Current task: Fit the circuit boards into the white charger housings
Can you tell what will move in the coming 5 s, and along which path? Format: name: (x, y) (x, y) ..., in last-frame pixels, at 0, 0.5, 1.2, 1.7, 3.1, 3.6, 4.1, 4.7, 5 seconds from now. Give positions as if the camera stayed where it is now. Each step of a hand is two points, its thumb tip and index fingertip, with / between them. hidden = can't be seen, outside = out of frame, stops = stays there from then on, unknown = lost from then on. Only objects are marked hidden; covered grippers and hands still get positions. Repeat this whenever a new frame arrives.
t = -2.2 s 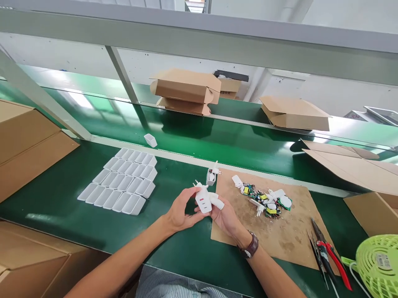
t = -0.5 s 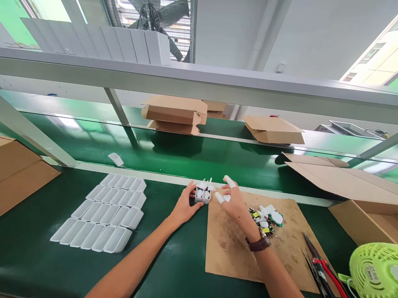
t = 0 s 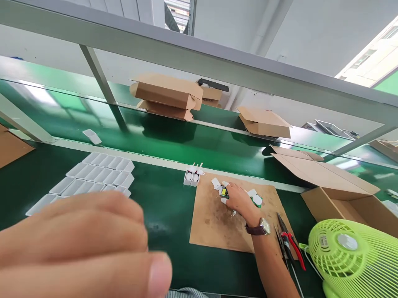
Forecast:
white charger housing: hidden hidden (169, 206) (177, 196) (178, 201) stops
circuit board with white plug: (224, 192) (209, 204) (203, 208) (204, 205) (186, 196) stops
right hand: (227, 196)/(221, 189) (213, 207)/(210, 194) (218, 213)/(199, 200) (215, 210)/(206, 197) (194, 208)/(189, 191) stops

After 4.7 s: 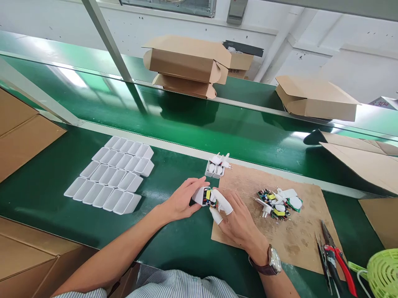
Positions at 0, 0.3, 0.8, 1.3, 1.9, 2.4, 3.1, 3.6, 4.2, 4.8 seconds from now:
white charger housing: (200, 196) (201, 196) (201, 198) (203, 196) (203, 192) (203, 194) (199, 194) (207, 201) (199, 195) (201, 167)
circuit board with white plug: (210, 197) (209, 197) (209, 199) (205, 197) (204, 191) (204, 194) (201, 193) hidden hidden hidden
left hand: (199, 201)/(208, 180) (200, 201)/(208, 180) (201, 202)/(210, 183) (198, 202)/(207, 181) (200, 197)/(198, 170) (204, 209)/(197, 173) (199, 197)/(195, 197) (208, 214)/(201, 187) (205, 201)/(199, 180) (204, 173)/(197, 153)
right hand: (217, 206)/(211, 187) (219, 207)/(211, 188) (218, 207)/(207, 191) (220, 202)/(212, 190) (212, 200)/(205, 190) (212, 203)/(203, 195) (210, 203)/(203, 192) (213, 197)/(203, 194) (212, 201)/(208, 193) (222, 185)/(224, 169)

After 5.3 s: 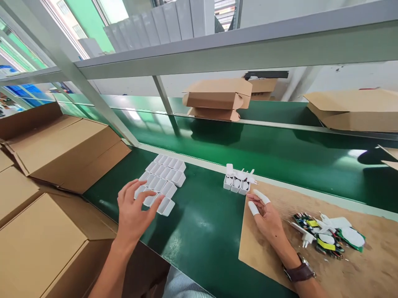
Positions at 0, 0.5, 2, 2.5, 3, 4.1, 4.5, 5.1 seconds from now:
white charger housing: (167, 207) (226, 207) hidden hidden (218, 201) (223, 202) stops
circuit board with white plug: hidden hidden (266, 218) (266, 218) (266, 218) (255, 215) (241, 218) (241, 218)
circuit board with white plug: hidden hidden (383, 183) (355, 181) (347, 230) (343, 231) stops
left hand: (161, 194)/(155, 194) (222, 208)/(223, 209) unknown
right hand: (249, 201)/(250, 190) (263, 208)/(262, 190) (317, 176)/(322, 169) (338, 179)/(347, 175) (352, 226)/(361, 235) (263, 227)/(255, 210) (281, 223)/(278, 205) (307, 236)/(292, 221)

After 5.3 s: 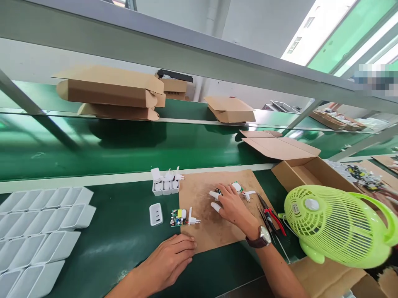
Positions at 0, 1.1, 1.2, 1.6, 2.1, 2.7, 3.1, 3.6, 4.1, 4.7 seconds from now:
circuit board with white plug: (178, 217) (169, 214) stops
left hand: (189, 257)/(200, 254) (160, 221)/(154, 199) (160, 220)/(155, 200) (161, 221)/(158, 201) stops
right hand: (216, 201)/(209, 195) (178, 219)/(168, 206) (179, 220)/(168, 206) (180, 221)/(168, 205) (180, 220)/(168, 202) (181, 219)/(167, 202) (181, 219)/(167, 203) (180, 219)/(166, 203) (180, 219)/(166, 203) (182, 222)/(166, 206)

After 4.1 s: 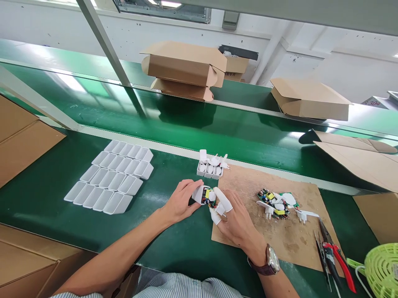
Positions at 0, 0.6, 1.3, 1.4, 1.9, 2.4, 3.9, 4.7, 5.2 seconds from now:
white charger housing: (200, 195) (200, 195) (200, 195) (200, 196) (201, 197) (202, 194) (202, 197) (203, 203) (188, 166)
left hand: (199, 199)/(203, 180) (200, 199)/(203, 181) (200, 199)/(204, 183) (200, 199)/(204, 183) (202, 202)/(205, 184) (199, 198)/(201, 177) (196, 196)/(196, 182) (205, 211)/(198, 189) (189, 174)/(179, 153)
right hand: (219, 206)/(212, 186) (219, 209)/(211, 189) (219, 208)/(212, 189) (219, 208)/(213, 189) (217, 208)/(211, 187) (211, 204)/(203, 193) (208, 203)/(202, 192) (209, 198)/(198, 195) (223, 180)/(225, 169)

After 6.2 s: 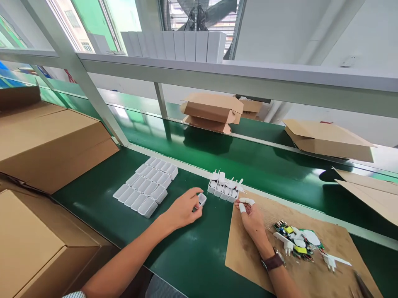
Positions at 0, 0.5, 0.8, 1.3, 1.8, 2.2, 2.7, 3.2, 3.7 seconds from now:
circuit board with white plug: (312, 238) (312, 238) (312, 238) (312, 238) (312, 238) (312, 238) (312, 238) (307, 226) (316, 234)
white charger housing: (201, 199) (212, 209) (214, 209) (214, 208) (213, 206) (213, 206) (213, 206) (213, 212) (212, 211)
left hand: (197, 204)/(195, 208) (218, 218)/(215, 198) (218, 220)/(218, 197) (214, 215)/(220, 197) (219, 215)/(218, 194) (220, 214)/(219, 199) (214, 212)/(225, 203) (216, 216)/(220, 200) (216, 216)/(220, 202)
right hand: (237, 201)/(239, 200) (239, 201)/(239, 200) (240, 202)/(239, 199) (240, 204)/(237, 200) (237, 203)/(235, 199) (236, 203)/(235, 199) (239, 203)/(236, 199) (303, 225)/(299, 221) (323, 239)/(322, 238)

